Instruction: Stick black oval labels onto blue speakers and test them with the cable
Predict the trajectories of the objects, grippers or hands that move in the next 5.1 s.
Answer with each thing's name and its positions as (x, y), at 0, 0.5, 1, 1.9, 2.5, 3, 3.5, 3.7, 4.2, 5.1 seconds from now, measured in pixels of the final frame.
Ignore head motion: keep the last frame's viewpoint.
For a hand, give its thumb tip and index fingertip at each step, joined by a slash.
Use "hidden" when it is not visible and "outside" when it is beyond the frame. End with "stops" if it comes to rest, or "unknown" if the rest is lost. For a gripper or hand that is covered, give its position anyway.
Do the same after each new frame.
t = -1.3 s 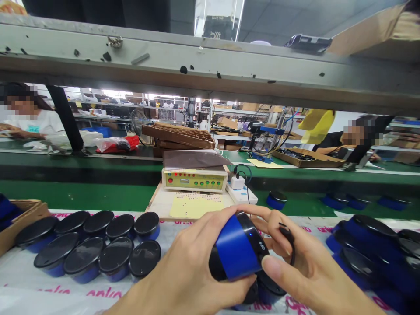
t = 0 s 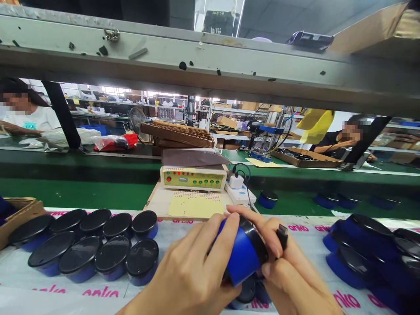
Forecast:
blue speaker with black top: (241, 250) (233, 245) (233, 245) (234, 246) (235, 246) (230, 243) (196, 219) (193, 228) (178, 225) (140, 168)
blue speaker with black top: (268, 199) (268, 199) (268, 199) (268, 199) (268, 199) (268, 199) (268, 199) (255, 197) (319, 258) hidden
black test cable: (282, 238) (282, 237) (281, 238) (283, 242) (283, 244) (279, 252) (257, 248) stops
left hand: (228, 255)/(236, 220) (240, 259)/(234, 208) (238, 257)/(236, 207) (235, 260)/(235, 210) (231, 262)/(235, 211) (224, 257)/(238, 205) (196, 228)/(210, 186) (190, 242)/(210, 193) (177, 250)/(198, 189) (147, 183)/(145, 156)
right hand: (256, 253)/(255, 244) (255, 254)/(256, 247) (255, 252)/(270, 260) (255, 259)/(266, 261) (254, 259)/(247, 239) (252, 259)/(246, 206) (249, 190)/(249, 192) (252, 197)/(253, 193) (276, 227)/(265, 201) (174, 188)/(176, 190)

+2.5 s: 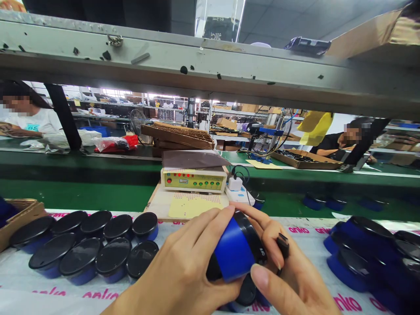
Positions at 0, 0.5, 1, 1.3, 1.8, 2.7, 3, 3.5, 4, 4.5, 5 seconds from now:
blue speaker with black top: (235, 248) (230, 245) (197, 221) (194, 230) (179, 226) (141, 170) (146, 172) stops
blue speaker with black top: (258, 202) (258, 202) (258, 202) (255, 199) (320, 257) stops
black test cable: (283, 246) (279, 254) (257, 250) stops
yellow sticker sheet: (194, 206) (194, 206) (194, 206) hidden hidden (192, 208) (193, 210) (198, 213) stops
left hand: (231, 264)/(236, 213) (224, 258)/(238, 207) (197, 230)/(210, 188) (191, 244)/(211, 195) (178, 252)/(198, 191) (148, 184)/(146, 158) (152, 184)/(150, 158) (154, 182)/(149, 156) (156, 185)/(153, 159) stops
right hand: (254, 261)/(247, 240) (252, 261)/(246, 207) (249, 192)/(249, 193) (252, 199)/(253, 194) (276, 229)/(265, 203) (175, 190)/(177, 192) (182, 202)/(180, 201) (194, 199)/(193, 201) (189, 203)/(190, 207) (189, 204)/(191, 207) (188, 200)/(191, 202)

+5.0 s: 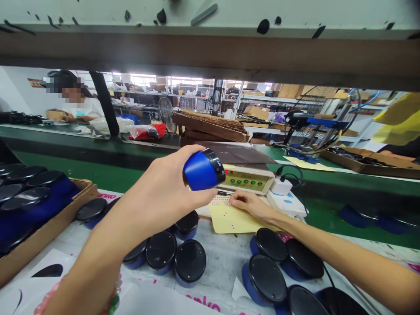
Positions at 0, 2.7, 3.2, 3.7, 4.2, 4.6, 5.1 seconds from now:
blue speaker with black top: hidden hidden hidden hidden (319, 239) (259, 238) (211, 250)
blue speaker with black top: (269, 245) (268, 250) (272, 255) (275, 248) (271, 251) stops
yellow sticker sheet: (236, 216) (240, 218) (240, 218) (251, 211) (239, 209) stops
left hand: (213, 189)/(209, 154) (196, 294)/(211, 261) (255, 302)/(270, 260) (237, 222)/(237, 209) outside/(274, 253) (273, 272)/(262, 203) (224, 224)/(220, 206)
right hand: (230, 201)/(231, 203) (282, 265)/(249, 235) (283, 273)/(251, 234) (286, 281)/(264, 223) (306, 255)/(290, 221) (268, 234)/(248, 205) (218, 230)/(213, 218)

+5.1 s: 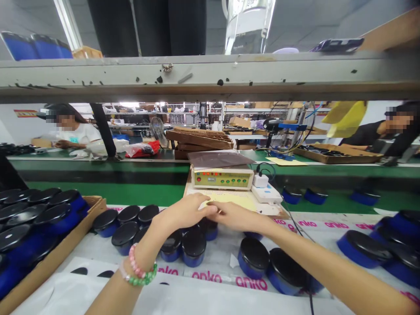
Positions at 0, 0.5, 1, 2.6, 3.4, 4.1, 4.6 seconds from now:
blue speaker with black top: (253, 233) (258, 219) (266, 229) (261, 226) (273, 231) stops
blue speaker with black top: (253, 257) (253, 257) (249, 245) (224, 250) hidden hidden hidden
blue speaker with black top: (287, 270) (287, 270) (283, 269) (263, 264) stops
blue speaker with black top: (292, 195) (292, 195) (292, 195) (292, 195) (288, 187) outside outside
left hand: (216, 207)/(213, 198) (243, 266)/(241, 234) (262, 274)/(258, 233) (233, 229)/(231, 209) (258, 272)/(274, 247) (266, 272)/(280, 251) (264, 273)/(276, 251)
right hand: (213, 215)/(209, 208) (258, 229)/(246, 215) (271, 259)/(268, 245) (245, 228)/(239, 218) (281, 191)/(281, 185) outside/(392, 226) outside/(374, 250)

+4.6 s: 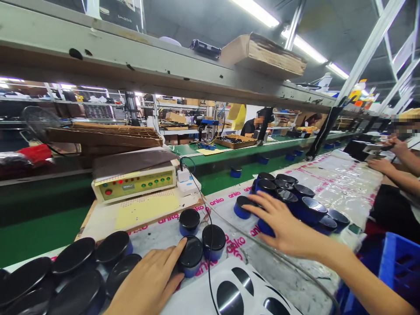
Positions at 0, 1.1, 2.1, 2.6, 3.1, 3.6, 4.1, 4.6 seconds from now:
blue speaker with black top: hidden (107, 299) (120, 281) stops
blue speaker with black top: (190, 255) (191, 254) (166, 248) (166, 248) (170, 248) (187, 259) (190, 261) (190, 245)
black oval label: hidden hidden hidden hidden hidden (203, 216) (200, 210) (201, 208)
left hand: (175, 272)/(186, 243) outside/(122, 269) outside outside (162, 270)/(175, 236) (189, 277)/(186, 242) (202, 268)/(188, 234) (156, 273)/(139, 247)
right hand: (261, 234)/(243, 208) (205, 271)/(178, 260) unknown

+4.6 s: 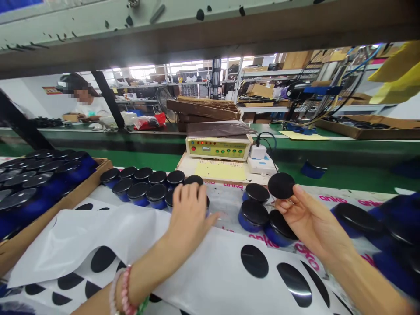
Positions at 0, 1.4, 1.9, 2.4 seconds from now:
blue speaker with black top: (199, 205) (202, 263) stops
black oval label: (282, 186) (201, 259) stops
left hand: (221, 215)/(212, 191) (213, 290)/(198, 234) (214, 286)/(198, 234) (211, 284)/(197, 232)
right hand: (295, 184)/(287, 188) (208, 239)/(215, 254) (207, 242)/(216, 255) (205, 239)/(217, 254)

